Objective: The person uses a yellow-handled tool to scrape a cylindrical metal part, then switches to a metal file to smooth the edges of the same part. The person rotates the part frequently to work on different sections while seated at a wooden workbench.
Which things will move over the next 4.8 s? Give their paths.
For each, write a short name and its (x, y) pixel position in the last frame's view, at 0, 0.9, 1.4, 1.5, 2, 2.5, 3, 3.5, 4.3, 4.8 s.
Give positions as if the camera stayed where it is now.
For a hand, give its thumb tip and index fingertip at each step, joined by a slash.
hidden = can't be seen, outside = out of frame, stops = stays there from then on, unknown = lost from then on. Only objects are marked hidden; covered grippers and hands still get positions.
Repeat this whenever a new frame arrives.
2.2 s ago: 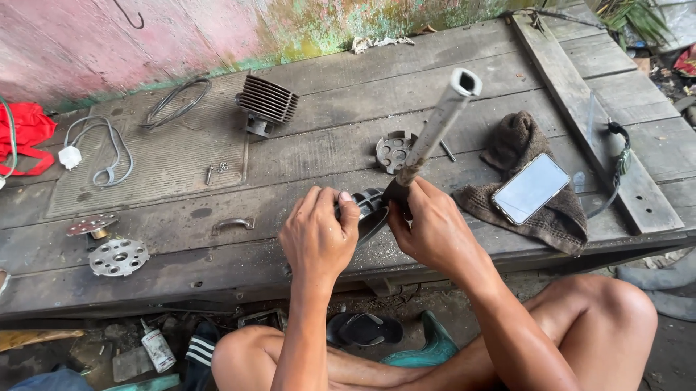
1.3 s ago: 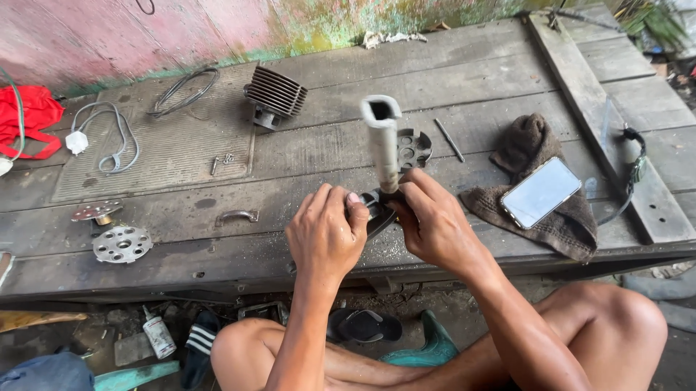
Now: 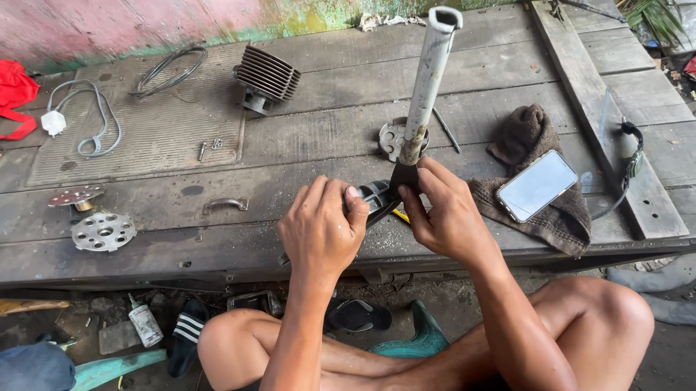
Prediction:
round ribbed metal housing: (371, 203) (369, 202) (374, 197) (376, 197) (384, 197) (382, 199) (378, 202) (378, 200) (372, 200) (355, 209)
metal file with long pipe handle: (416, 130) (424, 130) (412, 130) (399, 138) (407, 136) (470, 121) (474, 140) (463, 154) (464, 158) (458, 160)
left hand: (351, 195)/(346, 204) (349, 193)/(344, 202) (357, 196)/(350, 202) (359, 196)/(351, 203) (368, 196)/(356, 201) (363, 193)/(355, 201) (359, 192)/(355, 199) (358, 192)/(356, 199) (354, 178)/(350, 196) (332, 223)/(336, 179)
right hand: (401, 186)/(417, 200) (399, 186)/(407, 197) (402, 190)/(417, 203) (400, 192)/(409, 202) (406, 194)/(418, 206) (425, 177)/(420, 187) (406, 199)/(398, 200) (397, 204)/(394, 214) (392, 199)/(389, 207) (393, 201)/(384, 203)

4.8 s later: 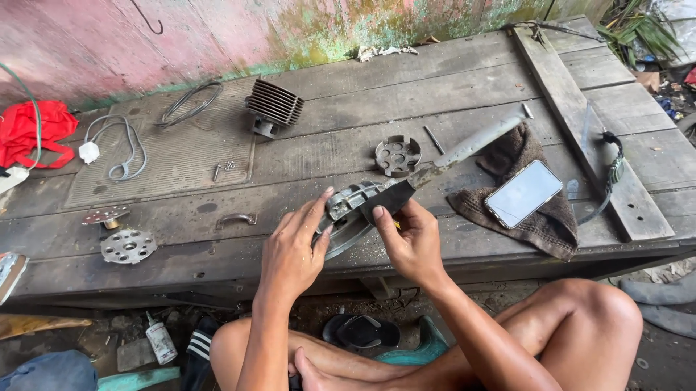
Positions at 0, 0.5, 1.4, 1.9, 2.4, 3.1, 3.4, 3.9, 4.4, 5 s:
round ribbed metal housing: (348, 215) (347, 218) (356, 215) (354, 216) (354, 215) (345, 220) (341, 221) (344, 209) (365, 198) (370, 195)
metal file with long pipe handle: (436, 168) (430, 165) (430, 162) (429, 158) (439, 167) (420, 167) (411, 161) (443, 154) (460, 158) (461, 159)
left hand: (328, 228)/(330, 188) (336, 231)/(337, 195) (342, 240)/(347, 201) (340, 242)/(347, 202) (338, 238)/(343, 197) (337, 247)/(332, 195) (323, 250)/(310, 212) (321, 234)/(330, 195) (351, 221)/(355, 182) (349, 192)/(360, 171)
right hand: (380, 206)/(373, 208) (367, 209)/(363, 214) (371, 211)/(372, 221) (377, 214)/(372, 221) (379, 211)/(373, 214) (363, 219)/(360, 225) (364, 217)/(363, 227) (387, 197)/(384, 201) (410, 188)/(404, 196) (406, 191)/(402, 200)

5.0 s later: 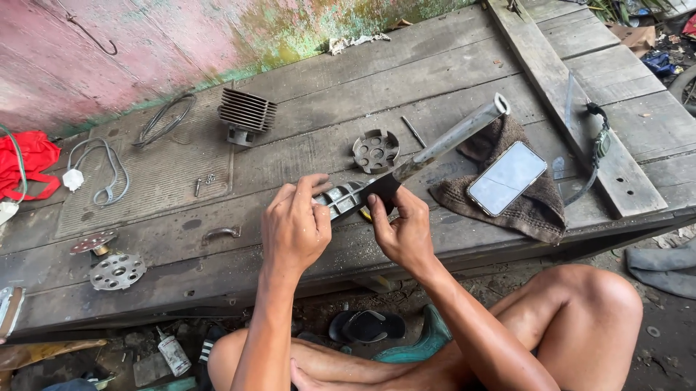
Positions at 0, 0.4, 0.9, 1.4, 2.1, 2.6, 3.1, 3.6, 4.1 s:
metal file with long pipe handle: (427, 155) (421, 150) (420, 149) (417, 150) (431, 160) (411, 160) (404, 165) stops
right hand: (374, 195)/(371, 203) (371, 193)/(369, 199) (374, 195)/(368, 199) (374, 194)/(371, 202) (380, 192)/(375, 200) (363, 197)/(358, 203) (364, 202)/(365, 211) (359, 201)/(357, 209) (354, 204)/(355, 211)

